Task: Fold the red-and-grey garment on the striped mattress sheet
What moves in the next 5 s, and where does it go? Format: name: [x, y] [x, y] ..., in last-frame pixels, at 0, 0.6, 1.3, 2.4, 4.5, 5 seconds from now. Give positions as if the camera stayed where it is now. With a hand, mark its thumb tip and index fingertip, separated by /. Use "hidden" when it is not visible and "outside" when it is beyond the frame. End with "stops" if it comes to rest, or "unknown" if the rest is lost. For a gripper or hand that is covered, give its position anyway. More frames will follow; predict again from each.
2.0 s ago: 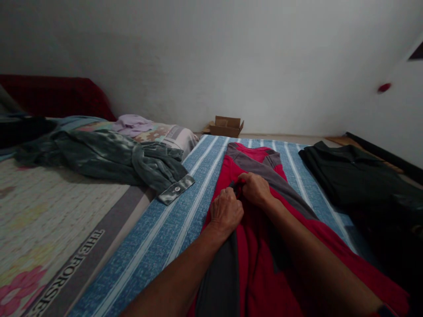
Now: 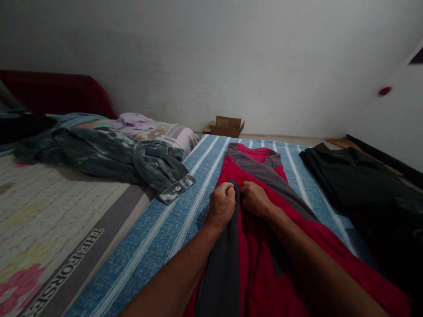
red-and-grey garment: [254, 225] [254, 226] [255, 225] [255, 229] [254, 223] [251, 214]
left hand: [230, 189]/[236, 189] [238, 195]/[241, 189] [235, 197]/[242, 196] [243, 199]/[242, 185] [242, 164]/[242, 164] [247, 154]/[244, 155]

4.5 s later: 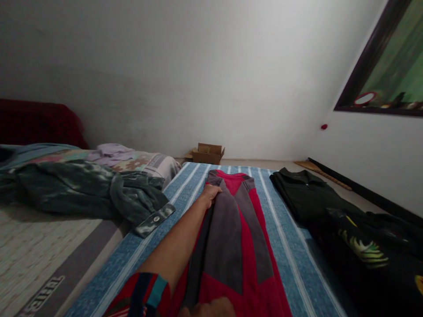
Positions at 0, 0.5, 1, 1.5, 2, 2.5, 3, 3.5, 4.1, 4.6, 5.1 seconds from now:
red-and-grey garment: [234, 247] [232, 244] [231, 239] [227, 250] [229, 251] [232, 256] [234, 256] [230, 258] [225, 256] [227, 254] [230, 246]
left hand: [222, 190]/[222, 191] [227, 181]/[224, 182] unknown

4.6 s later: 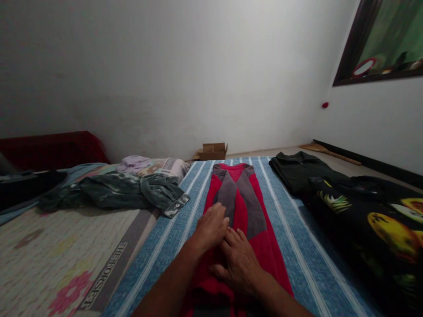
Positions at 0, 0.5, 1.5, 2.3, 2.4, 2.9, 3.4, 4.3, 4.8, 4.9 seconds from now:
left hand: [225, 218]/[226, 213] [242, 200]/[235, 190] [238, 204]/[236, 192] [234, 198]/[225, 191] [234, 198]/[226, 191] [235, 198]/[226, 192] [235, 197]/[227, 190] [236, 264]/[237, 242] [235, 252]/[235, 234] [237, 247]/[236, 231]
right hand: [209, 273]/[213, 235] [210, 281]/[213, 244] [238, 201]/[241, 195] stops

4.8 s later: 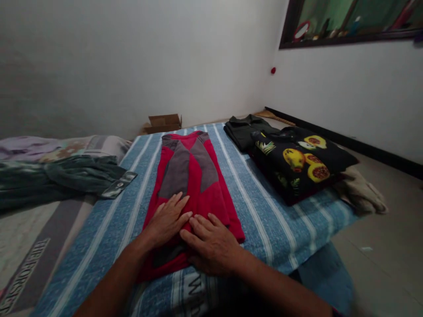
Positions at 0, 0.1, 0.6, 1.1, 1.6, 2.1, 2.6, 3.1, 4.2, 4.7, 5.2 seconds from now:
left hand: [187, 212]/[188, 198] [189, 207]/[189, 195] [189, 209]/[194, 198] [192, 207]/[193, 194] [193, 208]/[193, 194] [193, 209]/[193, 195] [194, 212]/[193, 198] [190, 212]/[191, 202] [187, 255]/[183, 227] [165, 264]/[179, 232] [165, 263]/[183, 234]
right hand: [187, 258]/[180, 233] [188, 257]/[182, 233] [189, 258]/[182, 234] [188, 258]/[181, 234] [188, 257]/[181, 234] [187, 261]/[180, 235] [191, 260]/[179, 239] [186, 254]/[178, 239] [186, 243]/[181, 228] [189, 245]/[179, 231] [189, 251]/[181, 236]

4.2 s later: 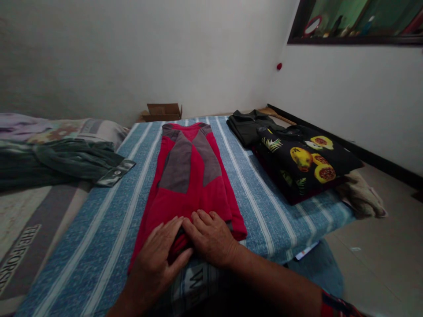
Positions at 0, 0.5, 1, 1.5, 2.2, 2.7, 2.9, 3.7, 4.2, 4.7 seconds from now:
left hand: [188, 248]/[186, 220] [165, 256]/[181, 225] [165, 256]/[184, 227] [169, 248]/[187, 227] [166, 239]/[180, 211] [166, 256]/[183, 237] [167, 268]/[185, 232] [168, 276]/[186, 232] [176, 246]/[186, 237] [170, 241]/[182, 235]
right hand: [188, 237]/[183, 221] [190, 239]/[181, 224] [190, 244]/[182, 229] [189, 237]/[182, 225] [185, 227]/[181, 220] [187, 238]/[182, 229] [186, 261]/[182, 234] [200, 249]/[183, 237] [191, 242]/[185, 227] [186, 234]/[184, 222]

